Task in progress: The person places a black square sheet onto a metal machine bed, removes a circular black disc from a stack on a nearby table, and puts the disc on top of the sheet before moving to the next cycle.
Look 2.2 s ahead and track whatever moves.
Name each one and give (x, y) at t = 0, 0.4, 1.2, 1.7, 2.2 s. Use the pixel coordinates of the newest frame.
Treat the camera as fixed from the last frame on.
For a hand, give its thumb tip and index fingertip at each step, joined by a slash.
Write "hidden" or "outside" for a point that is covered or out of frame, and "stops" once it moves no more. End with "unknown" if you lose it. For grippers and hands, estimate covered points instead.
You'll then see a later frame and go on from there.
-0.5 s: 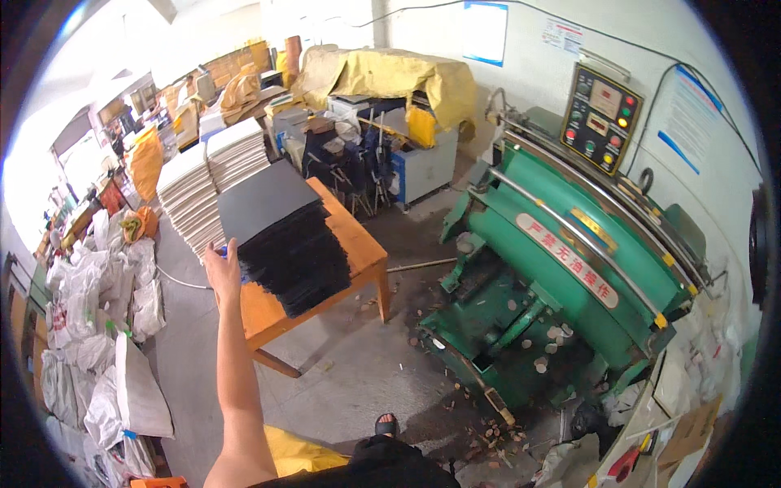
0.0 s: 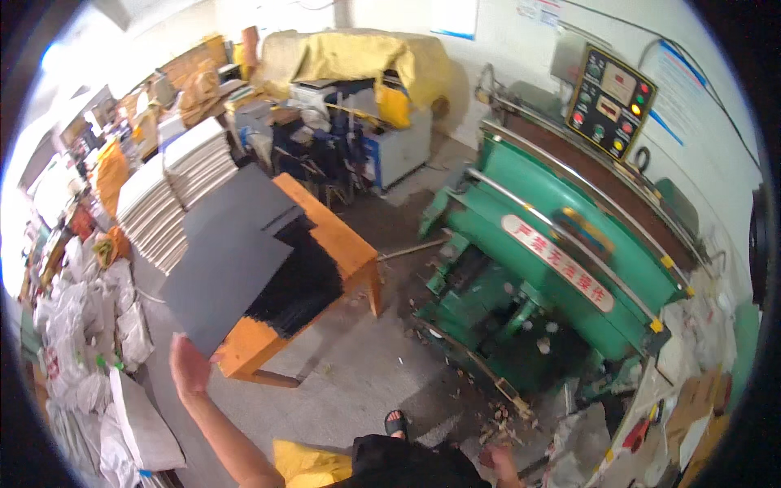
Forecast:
black square sheet: (225, 279) (251, 233) (498, 362) (536, 296) (534, 294)
black square sheet: hidden hidden (537, 288) (601, 394) (590, 414)
left hand: (185, 337)/(197, 324) (222, 303)/(216, 292) (455, 378)/(456, 369) (529, 316)/(523, 315) (563, 320)/(566, 302)
right hand: (495, 445)/(491, 449) (572, 361)/(559, 351) (559, 304)/(557, 305) (617, 422)/(615, 417) (603, 445)/(607, 441)

